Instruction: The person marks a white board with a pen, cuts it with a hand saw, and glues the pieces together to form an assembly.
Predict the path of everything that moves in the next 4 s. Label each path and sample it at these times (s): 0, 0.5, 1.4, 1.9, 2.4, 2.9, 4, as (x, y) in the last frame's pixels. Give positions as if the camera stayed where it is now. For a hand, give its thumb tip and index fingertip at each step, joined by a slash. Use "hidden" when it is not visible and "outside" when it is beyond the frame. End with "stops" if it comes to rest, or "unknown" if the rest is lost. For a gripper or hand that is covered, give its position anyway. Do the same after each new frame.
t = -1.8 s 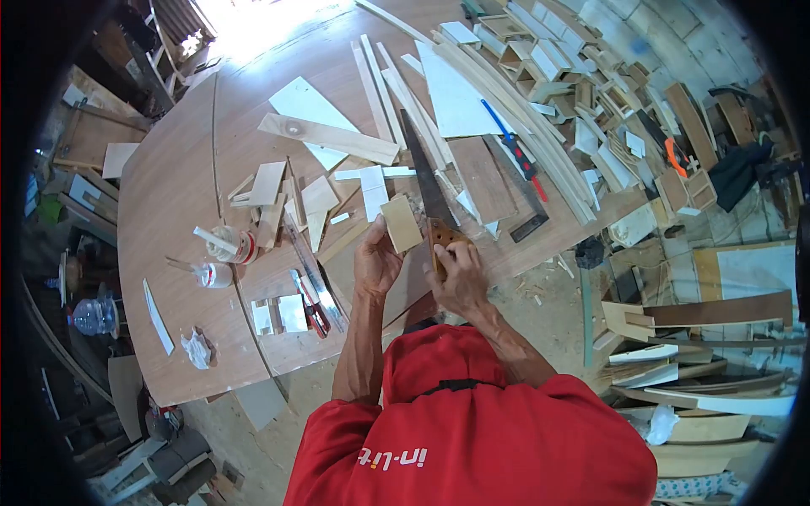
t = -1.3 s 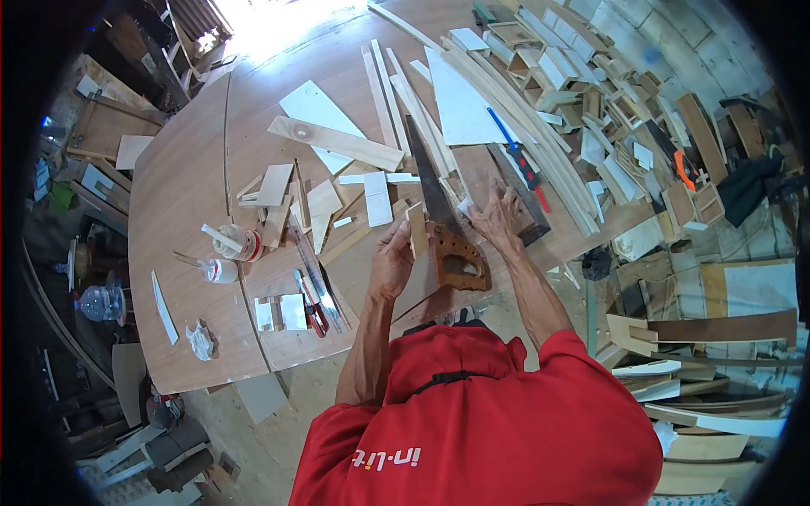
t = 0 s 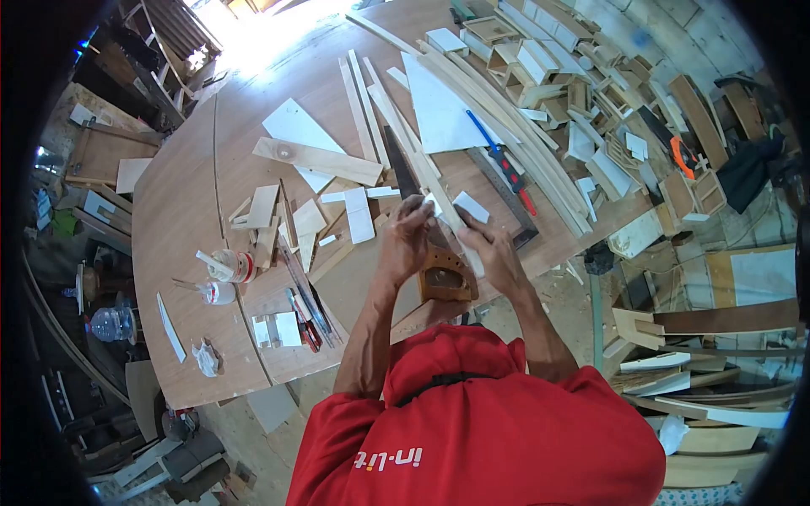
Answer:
small white rectangular board piece: (428, 207) (412, 226) (458, 242) (400, 265) (366, 264) (351, 283) (333, 291)
flat brown wooden block: (456, 231) (482, 204) (468, 197) (468, 203) (474, 210) stops
left hand: (428, 225)/(433, 207) (387, 217)/(414, 207) (448, 236)/(457, 226) (382, 257)/(396, 241) (356, 269)/(353, 260) (340, 286)/(340, 278) (327, 297)/(326, 286)
right hand: (463, 229)/(458, 209) (496, 214)/(481, 207) (484, 220)/(474, 201) (469, 234)/(480, 208) (535, 480)/(436, 492) outside (272, 396)/(271, 374)

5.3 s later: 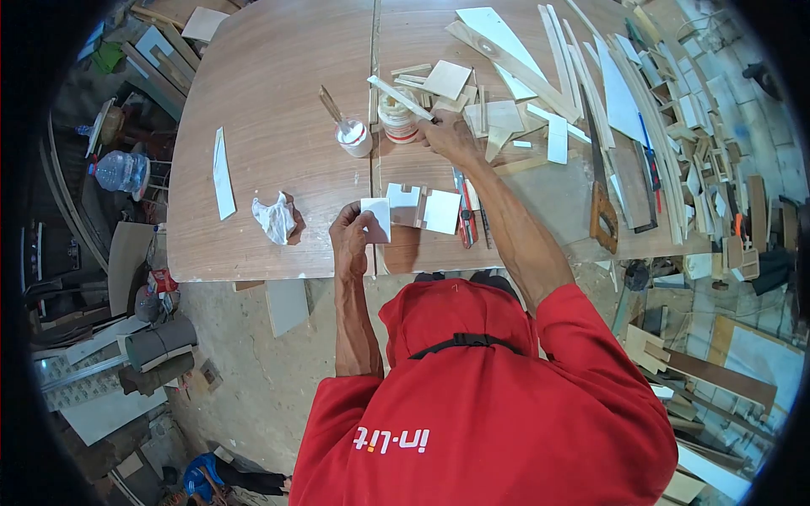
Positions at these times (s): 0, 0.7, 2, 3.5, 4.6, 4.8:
small white rectangular board piece: (376, 219) (356, 221) (419, 154) (418, 156) (367, 200) (363, 194)
thin wooden glue stick: (401, 99) (428, 83) (397, 83) (416, 74) (482, 175) (467, 182)
left hand: (368, 214)/(370, 206) (349, 207)/(356, 209) (417, 164)/(407, 129) (407, 169)/(400, 145) (371, 217)/(355, 191) (390, 207)/(376, 193)
right hand: (416, 122)/(427, 129) (457, 105)/(452, 111) (402, 88)/(406, 85) (435, 52)/(440, 53) (481, 211)/(475, 210) (472, 217)/(469, 216)

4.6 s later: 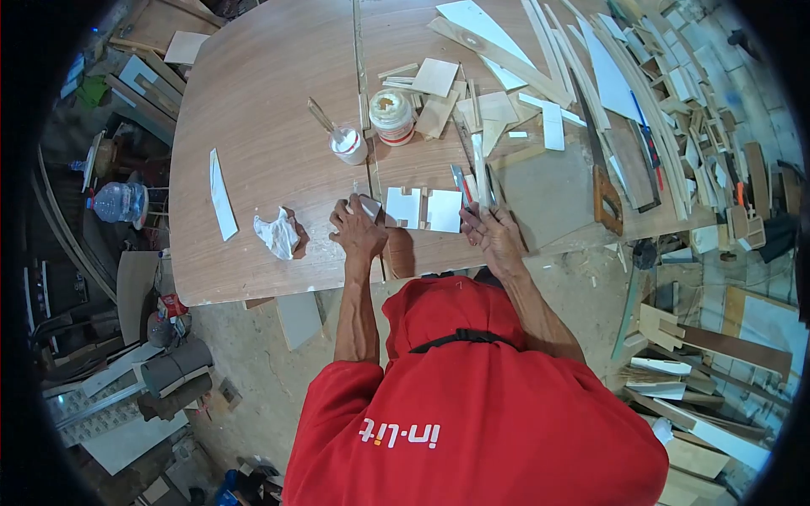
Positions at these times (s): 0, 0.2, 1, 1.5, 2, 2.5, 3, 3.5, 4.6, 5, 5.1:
thin wooden glue stick: (481, 171) (466, 179) (471, 179) (515, 168) (588, 193) (619, 203) (620, 199) (612, 205) (609, 206) (606, 207) (602, 213)
white board assembly with wooden ribs: (423, 209) (423, 209) (423, 209) (445, 202) (569, 211) (616, 228) (614, 227) (608, 222) (611, 217) stops
left hand: (373, 223)/(355, 199) (391, 212)/(377, 199) (392, 202)/(388, 194) (407, 196)/(410, 189) (505, 190)/(509, 180) (553, 197)/(556, 185) (553, 196)/(558, 183) (548, 194)/(552, 183) (553, 191)/(555, 179) stops
right hand: (484, 207)/(477, 206) (475, 214)/(472, 212) (475, 214)/(473, 212) (532, 207)/(523, 196) (619, 222)/(618, 205) (646, 232)/(647, 216) (646, 225)/(643, 210) (642, 226)/(638, 213) (638, 226)/(634, 214) (635, 228)/(633, 214) (632, 229)/(630, 215)

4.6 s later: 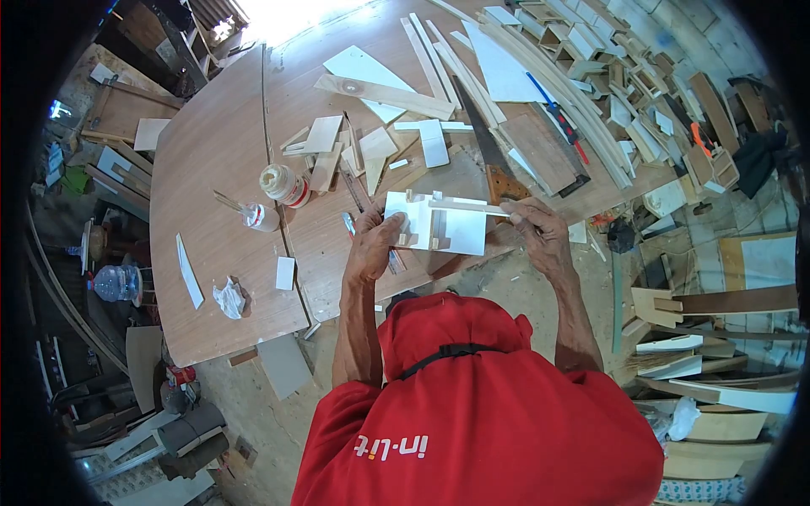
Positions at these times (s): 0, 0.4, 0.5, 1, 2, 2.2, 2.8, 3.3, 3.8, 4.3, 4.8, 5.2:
thin wooden glue stick: (470, 207) (461, 210) (457, 218) (465, 206) (464, 213) (470, 220) (460, 212) (461, 224) (467, 209) (466, 204) (455, 211) (455, 205)
white board assembly with wooden ribs: (434, 223) (434, 221) (434, 221) (432, 218) (430, 219) (429, 216) (427, 213) (427, 211) (429, 209) (431, 209) (427, 209) (424, 208)
right hand: (515, 217)/(506, 205) (509, 221)/(498, 206) (505, 222)/(494, 208) (508, 222)/(499, 210) (505, 229)/(496, 219) (506, 232)/(497, 222) (502, 226)/(495, 212) (502, 226)/(493, 218) (508, 218)/(500, 213) (504, 226)/(498, 212) (497, 231)/(490, 214) (496, 223)/(489, 211)

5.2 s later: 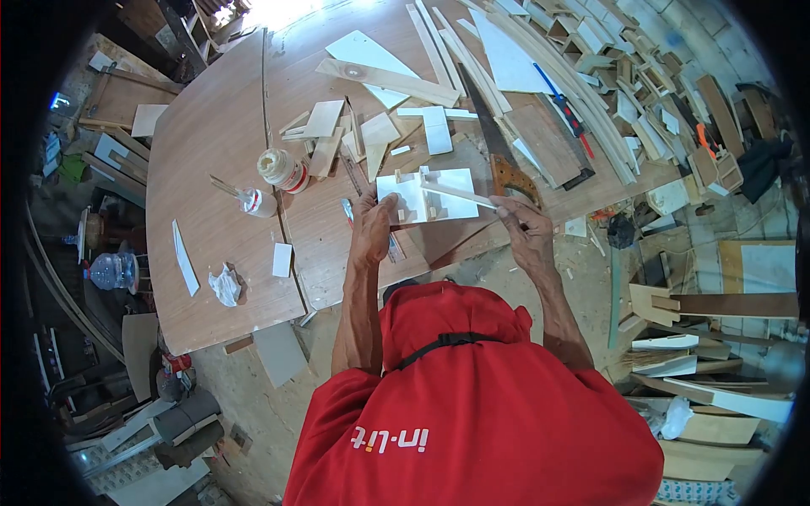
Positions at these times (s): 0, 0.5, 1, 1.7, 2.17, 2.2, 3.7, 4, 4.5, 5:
thin wooden glue stick: (459, 194) (460, 213) (449, 216) (468, 212) (473, 197) (489, 193) (466, 195) (448, 202) stops
white board assembly with wooden ribs: (427, 196) (421, 193) (422, 194) (421, 193) (420, 191) (420, 191) (411, 182) (406, 185) stops
left hand: (394, 194)/(401, 185) (387, 194)/(394, 184) (388, 194)/(396, 184) (387, 194)/(395, 183) (386, 194)/(393, 182) (385, 194)/(393, 182) (382, 197)/(387, 191) stops
right hand: (501, 213)/(494, 201) (500, 220)/(492, 209) (494, 223)/(485, 210) (506, 227)/(499, 213) (507, 216)/(500, 207) (511, 214)/(502, 207) (493, 218)/(483, 216) (485, 228)/(479, 212) stops

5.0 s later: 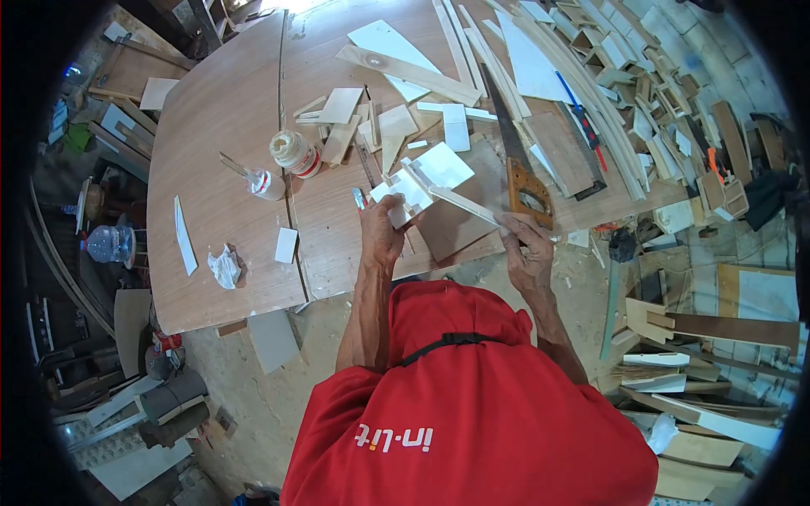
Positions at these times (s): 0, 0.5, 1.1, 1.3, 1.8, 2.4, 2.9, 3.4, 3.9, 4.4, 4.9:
thin wooden glue stick: (466, 205) (499, 163) (474, 172) (472, 175) (393, 144) (253, 136) (241, 182) (274, 146) (361, 155) (368, 170) (369, 168)
white board assembly with wooden ribs: (421, 185) (437, 197) (429, 204) (425, 208) (408, 202) (370, 214) (354, 223) (344, 210) (355, 185) (372, 190) (375, 192)
left hand: (398, 197)/(403, 190) (405, 208)/(407, 199) (401, 217)/(403, 201) (400, 217)/(404, 200) (389, 213)/(389, 198) (351, 227)/(351, 212) (342, 232)/(341, 218) (323, 227)/(325, 212) (324, 200)/(328, 181) (340, 206)/(331, 169) (343, 207)/(341, 172)
right hand: (506, 228)/(500, 215) (517, 192)/(504, 192) (497, 189)/(484, 190) (494, 198)/(483, 201) (425, 153)/(424, 146) (265, 122)/(268, 116) (246, 179)/(242, 175) (300, 127)/(301, 124) (410, 160)/(404, 148) (425, 175)/(408, 163) (424, 178)/(409, 164)

